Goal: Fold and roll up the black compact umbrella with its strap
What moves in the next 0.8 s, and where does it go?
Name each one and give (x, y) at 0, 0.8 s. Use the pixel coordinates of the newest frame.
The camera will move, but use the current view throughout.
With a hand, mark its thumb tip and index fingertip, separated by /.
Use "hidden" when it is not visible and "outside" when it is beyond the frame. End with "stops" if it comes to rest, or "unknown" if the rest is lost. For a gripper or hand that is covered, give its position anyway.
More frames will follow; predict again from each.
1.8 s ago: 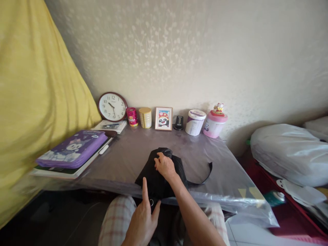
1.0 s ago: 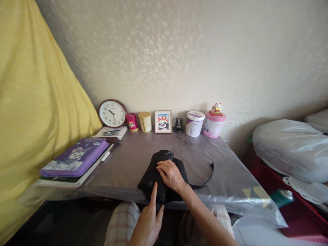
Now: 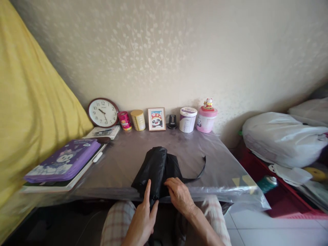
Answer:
right hand: (170, 186)/(163, 185) (177, 191)/(166, 187)

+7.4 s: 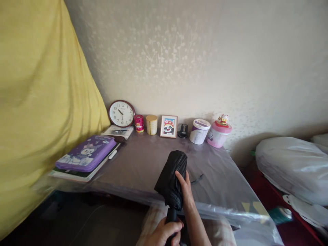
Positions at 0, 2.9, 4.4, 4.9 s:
black compact umbrella: (173, 182) (178, 189) (172, 192) (171, 192)
left hand: (181, 222)/(182, 226) (170, 224)/(168, 210) (174, 211)/(175, 196) (176, 214)/(176, 203)
right hand: (178, 172)/(182, 166) (181, 175)/(181, 174) (177, 176)/(174, 176) (183, 174)/(171, 176)

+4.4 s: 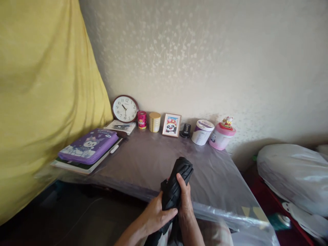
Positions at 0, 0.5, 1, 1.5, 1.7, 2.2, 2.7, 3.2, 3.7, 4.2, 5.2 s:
black compact umbrella: (173, 191) (172, 191) (177, 203) (172, 199) (169, 198) (169, 199) (160, 190) (162, 190) (162, 191) (163, 192) (163, 195)
left hand: (174, 210)/(175, 195) (177, 213)/(176, 202) (177, 220)/(180, 208) (171, 211)/(173, 205) (169, 213)/(172, 208) (170, 216)/(170, 201) (163, 201)/(162, 197) (164, 202)/(163, 195) (165, 202)/(167, 195) (167, 203)/(166, 193) (171, 203)/(167, 194)
right hand: (179, 175)/(175, 175) (186, 174)/(172, 174) (166, 197)/(161, 188) (169, 200)/(171, 197) (171, 201)/(171, 198) (172, 204)/(168, 208) (177, 207)/(175, 206) (180, 204)/(176, 201) (176, 201)/(171, 197) (175, 198)/(169, 198) (168, 195)/(168, 196)

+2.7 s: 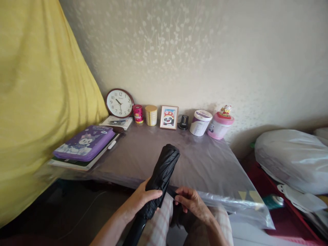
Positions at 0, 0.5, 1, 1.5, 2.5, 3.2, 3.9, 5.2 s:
black compact umbrella: (159, 181) (160, 181) (160, 182) (161, 183) (162, 185) (160, 184) (168, 179) (170, 173)
left hand: (162, 191)/(161, 187) (163, 192)/(162, 186) (163, 193)/(165, 185) (165, 193)/(165, 184) (170, 193)/(167, 184) (159, 179)/(164, 199) (167, 191)/(156, 176) unknown
right hand: (176, 196)/(174, 195) (179, 193)/(175, 190) (175, 191)/(170, 187) (173, 188)/(168, 188) (166, 186)/(167, 186) (180, 176)/(175, 173) (173, 167)/(175, 165) (176, 168)/(177, 161)

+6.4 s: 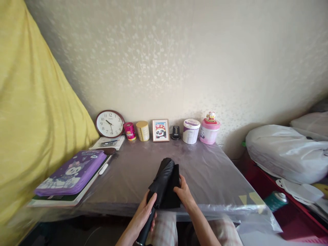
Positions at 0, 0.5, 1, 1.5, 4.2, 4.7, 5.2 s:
black compact umbrella: (162, 185) (162, 185) (161, 184) (158, 182) (165, 182) (168, 184) (171, 181)
left hand: (156, 192)/(154, 191) (154, 198)/(144, 189) (153, 204)/(145, 189) (141, 205)/(146, 185) (159, 210)/(155, 204) (163, 212)/(162, 198) (162, 209)/(162, 192)
right hand: (175, 189)/(177, 174) (170, 193)/(159, 182) (193, 182)/(186, 176) (201, 183)/(195, 180) unknown

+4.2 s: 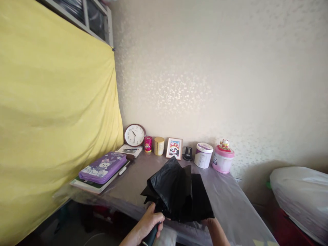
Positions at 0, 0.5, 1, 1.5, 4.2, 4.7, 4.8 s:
black compact umbrella: (173, 193) (175, 198) (178, 197) (177, 201) (180, 205) stops
left hand: (164, 217)/(161, 211) (167, 222)/(167, 210) (167, 218)/(169, 204) (167, 225)/(163, 208) (166, 226)/(161, 210) (167, 224)/(159, 197) (166, 224)/(159, 197)

